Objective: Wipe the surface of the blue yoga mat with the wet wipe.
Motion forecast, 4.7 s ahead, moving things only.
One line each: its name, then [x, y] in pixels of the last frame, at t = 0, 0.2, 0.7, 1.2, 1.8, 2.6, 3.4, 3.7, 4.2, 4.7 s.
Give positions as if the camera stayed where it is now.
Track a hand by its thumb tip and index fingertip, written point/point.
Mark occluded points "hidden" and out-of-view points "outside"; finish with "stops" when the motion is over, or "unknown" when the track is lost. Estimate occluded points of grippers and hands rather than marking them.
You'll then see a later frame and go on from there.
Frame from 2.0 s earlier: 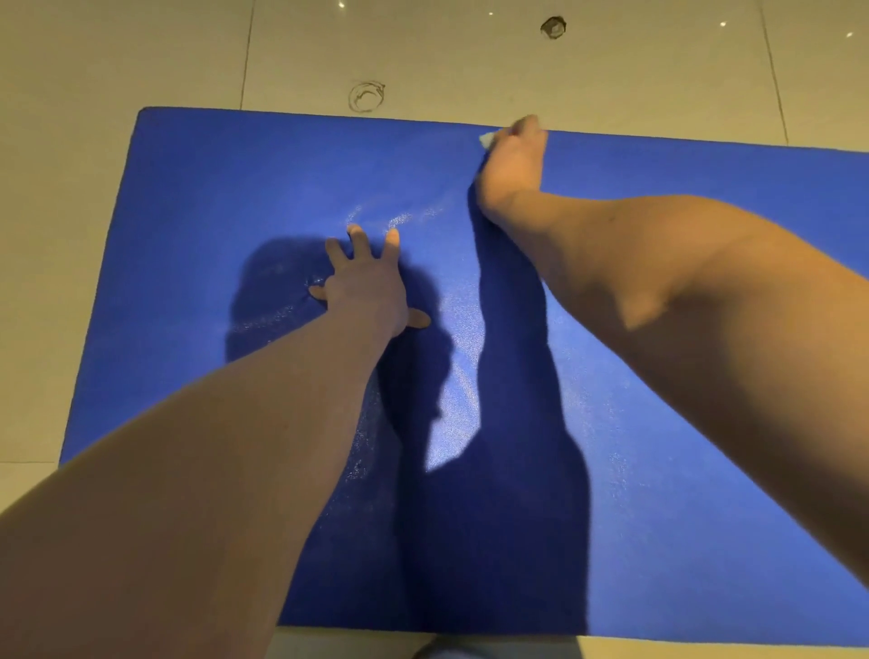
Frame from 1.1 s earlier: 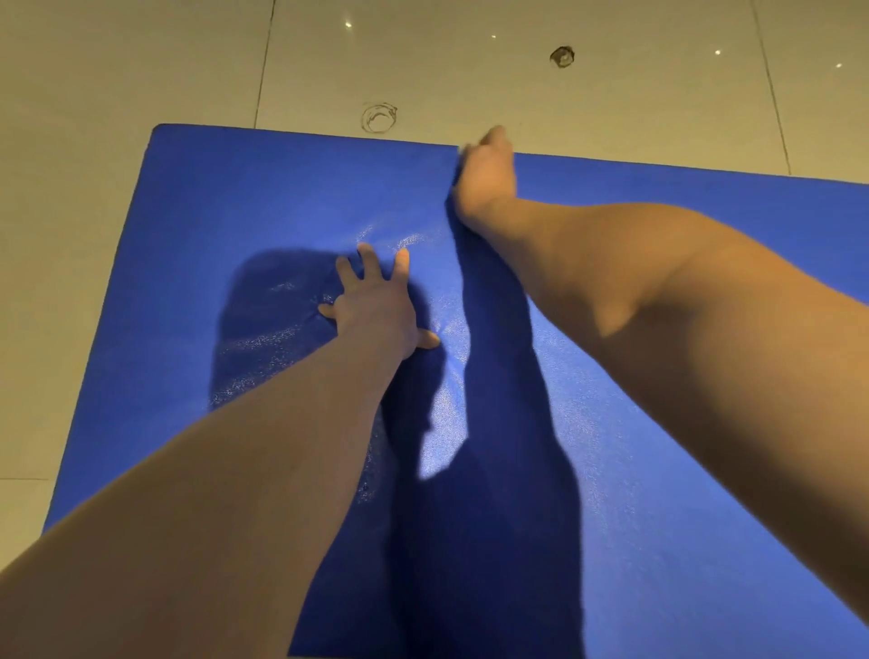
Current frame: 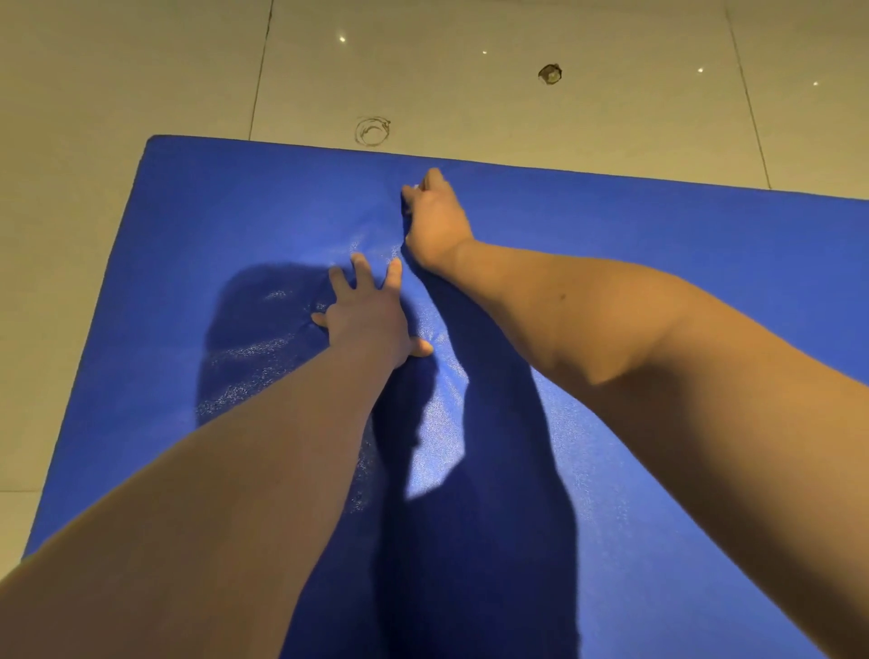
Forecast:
white wet wipe: [415, 187] [466, 183] [426, 183] [512, 201] [412, 258] [367, 315] [359, 363] [485, 328] [339, 411] [465, 379]
left hand: [432, 349]/[395, 255] [431, 348]/[394, 256] [427, 348]/[388, 260] [386, 362]/[362, 287] [371, 400]/[322, 318] [363, 402]/[315, 330] [350, 484]/[301, 404] [348, 508]/[294, 426] [348, 517]/[294, 432] [343, 528]/[290, 451]
right hand: [419, 220]/[413, 211] [485, 198]/[478, 200] [433, 215]/[424, 211] [520, 220]/[514, 219] [426, 272]/[420, 273] [391, 337]/[379, 338] [386, 384]/[370, 390] [507, 346]/[487, 335] [364, 448]/[345, 440] [482, 393]/[472, 383]

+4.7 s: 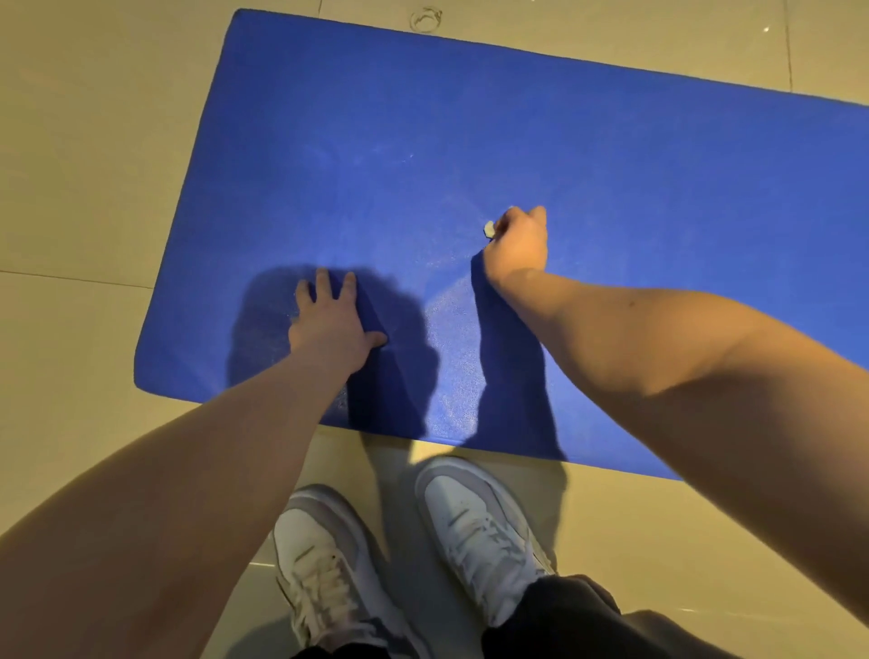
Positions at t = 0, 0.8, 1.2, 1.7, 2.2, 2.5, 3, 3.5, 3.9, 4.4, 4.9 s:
white wet wipe: [490, 230] [496, 268] [368, 326] [488, 327] [381, 365] [403, 373] [384, 394] [436, 422] [364, 426] [359, 407] [309, 401]
left hand: [383, 333]/[345, 270] [369, 361]/[332, 303] [359, 387]/[330, 337] [355, 408]/[335, 357] [332, 399]/[332, 363] [344, 409]/[333, 368] [343, 410]/[316, 365] [341, 409]/[315, 364] [289, 400]/[259, 367] [271, 407]/[259, 368] [267, 378]/[251, 362]
right hand: [503, 243]/[496, 235] [514, 274]/[505, 277] [382, 336]/[376, 336] [519, 340]/[503, 338] [398, 375]/[391, 385] [420, 388]/[412, 391] [400, 410]/[394, 416] [457, 431]/[444, 434] [391, 426]/[372, 434] [380, 407]/[366, 411] [338, 402]/[321, 404]

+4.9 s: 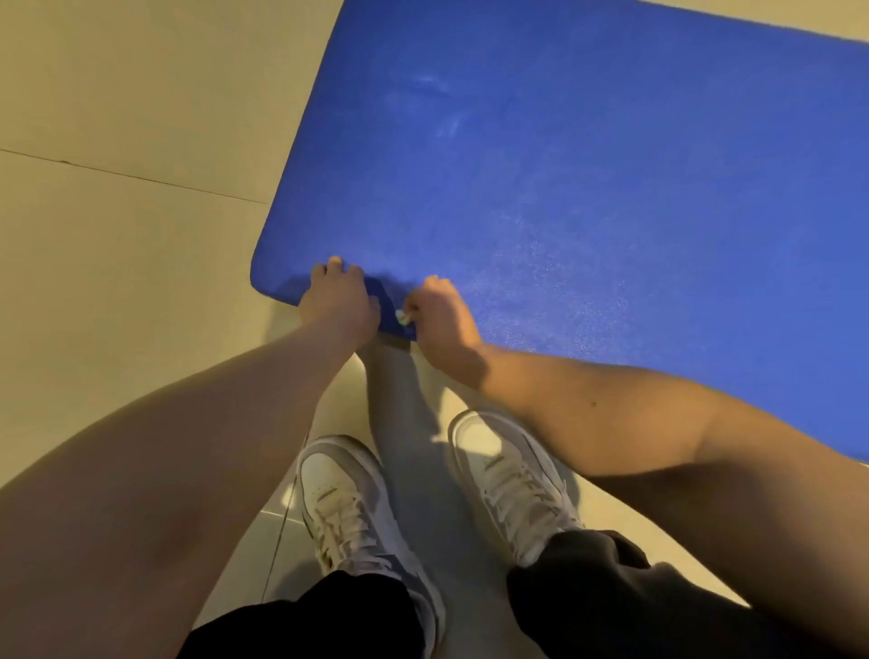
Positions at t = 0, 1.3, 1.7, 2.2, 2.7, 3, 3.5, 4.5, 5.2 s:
white wet wipe: [403, 315] [459, 277] [454, 286] [401, 285] [448, 270] [505, 228] [387, 239] [398, 214] [446, 205]
left hand: [368, 289]/[353, 276] [451, 287]/[442, 279] [449, 278]/[428, 256] [389, 277]/[383, 267] [444, 254]/[441, 246] [410, 244]/[392, 214] [380, 249]/[370, 188] [378, 243]/[368, 189] [384, 240]/[369, 195]
right hand: [429, 319]/[414, 320] [475, 263]/[467, 262] [472, 277]/[451, 270] [451, 249]/[442, 251] [465, 272]/[463, 269] [522, 225]/[522, 223] [391, 255]/[392, 258] [394, 231]/[398, 228] [452, 217]/[447, 210]

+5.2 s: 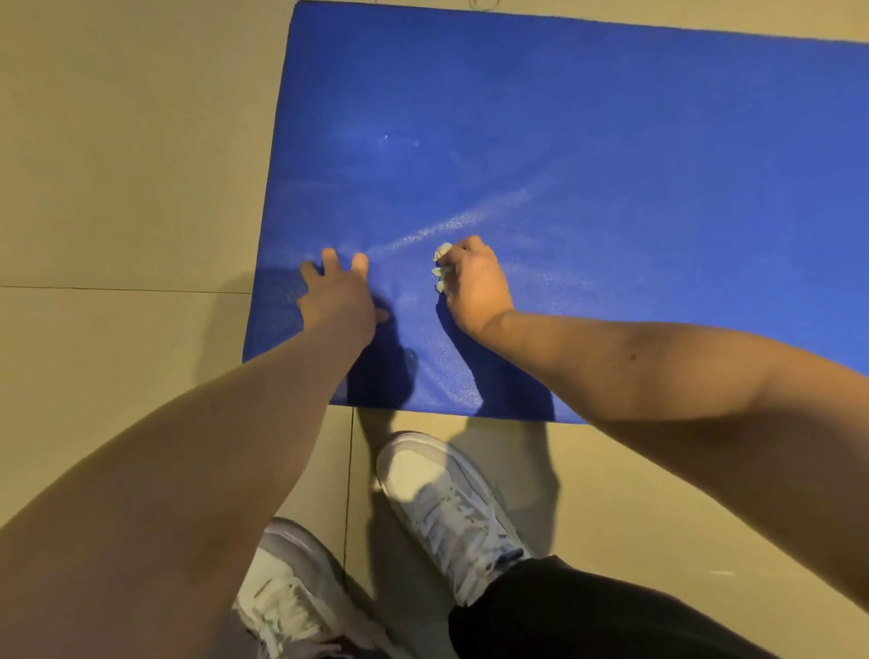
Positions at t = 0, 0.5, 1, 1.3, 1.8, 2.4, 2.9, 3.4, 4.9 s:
white wet wipe: [443, 264] [517, 207] [463, 215] [398, 231] [478, 171] [443, 160] [399, 158] [499, 103] [503, 60]
left hand: [383, 312]/[358, 266] [378, 266]/[342, 219] [379, 269]/[353, 201] [376, 270]/[352, 199] [379, 265]/[352, 204] [376, 227]/[361, 149] [386, 207]/[362, 157] [392, 212]/[376, 122] [390, 211]/[375, 122]
right hand: [452, 275]/[444, 269] [534, 216]/[528, 207] [478, 228]/[466, 233] [422, 253]/[411, 255] [495, 186]/[480, 177] [455, 177]/[443, 172] [416, 176]/[406, 178] [505, 114]/[499, 117] [509, 71]/[508, 63]

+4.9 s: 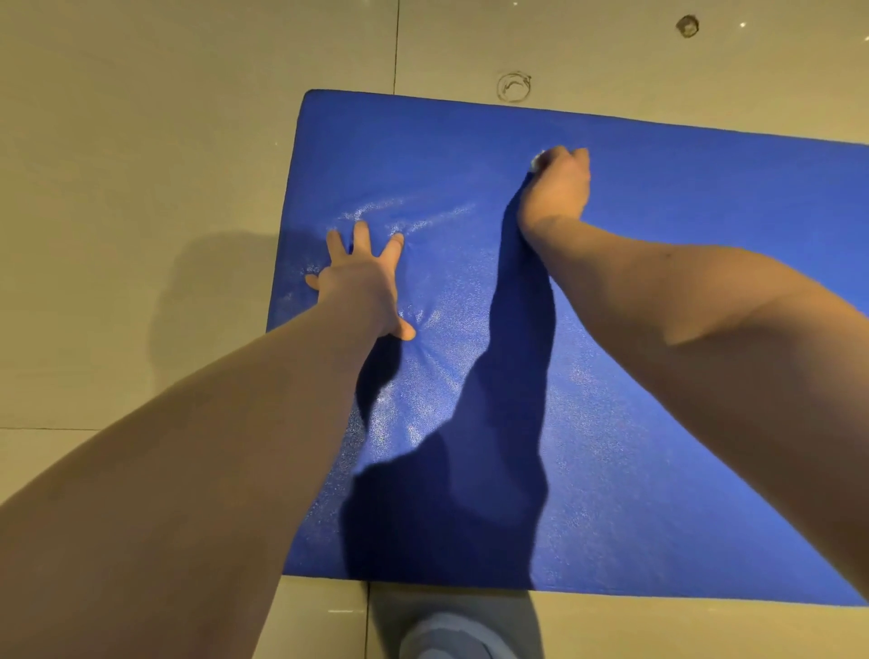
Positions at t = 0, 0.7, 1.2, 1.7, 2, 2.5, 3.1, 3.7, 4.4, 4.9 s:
white wet wipe: [539, 162] [545, 135] [454, 122] [496, 101] [415, 105] [574, 120] [406, 161] [398, 185] [368, 315] [419, 370]
left hand: [413, 337]/[397, 234] [411, 335]/[395, 232] [411, 334]/[394, 230] [414, 334]/[393, 229] [414, 331]/[395, 229] [412, 334]/[392, 228] [413, 333]/[394, 231] [390, 336]/[370, 259] [354, 420]/[323, 341] [359, 444]/[335, 398]
right hand: [546, 174]/[543, 163] [554, 160]/[536, 142] [458, 132]/[467, 131] [513, 114]/[495, 108] [424, 122]/[415, 120] [574, 152]/[560, 156] [424, 180]/[418, 175] [410, 206]/[410, 213] [388, 338]/[370, 319] [428, 384]/[422, 378]

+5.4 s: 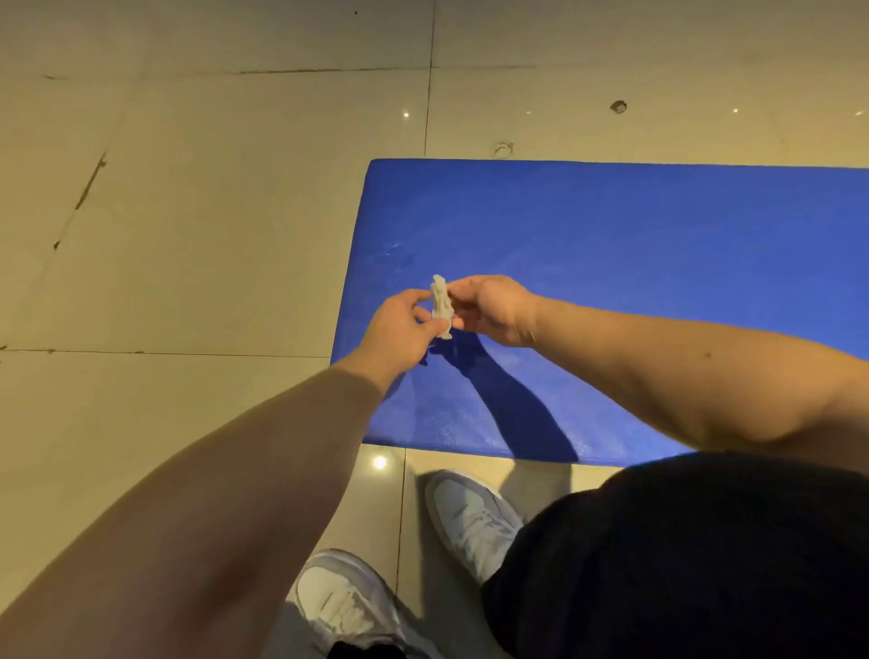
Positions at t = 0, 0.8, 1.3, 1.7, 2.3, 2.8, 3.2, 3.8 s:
white wet wipe: [441, 306] [434, 284] [408, 256] [382, 249] [411, 230] [440, 177] [431, 189] [367, 176]
left hand: [443, 320]/[430, 296] [421, 291]/[420, 289] [389, 262]/[400, 255] [375, 239]/[368, 248] [386, 222]/[389, 222] [376, 222]/[365, 217] stops
right hand: [449, 292]/[437, 300] [457, 272]/[438, 263] [453, 234]/[431, 239] [404, 228]/[391, 217] [423, 227]/[427, 225] [451, 170]/[452, 160] [441, 181]/[438, 184] [379, 171]/[370, 174]

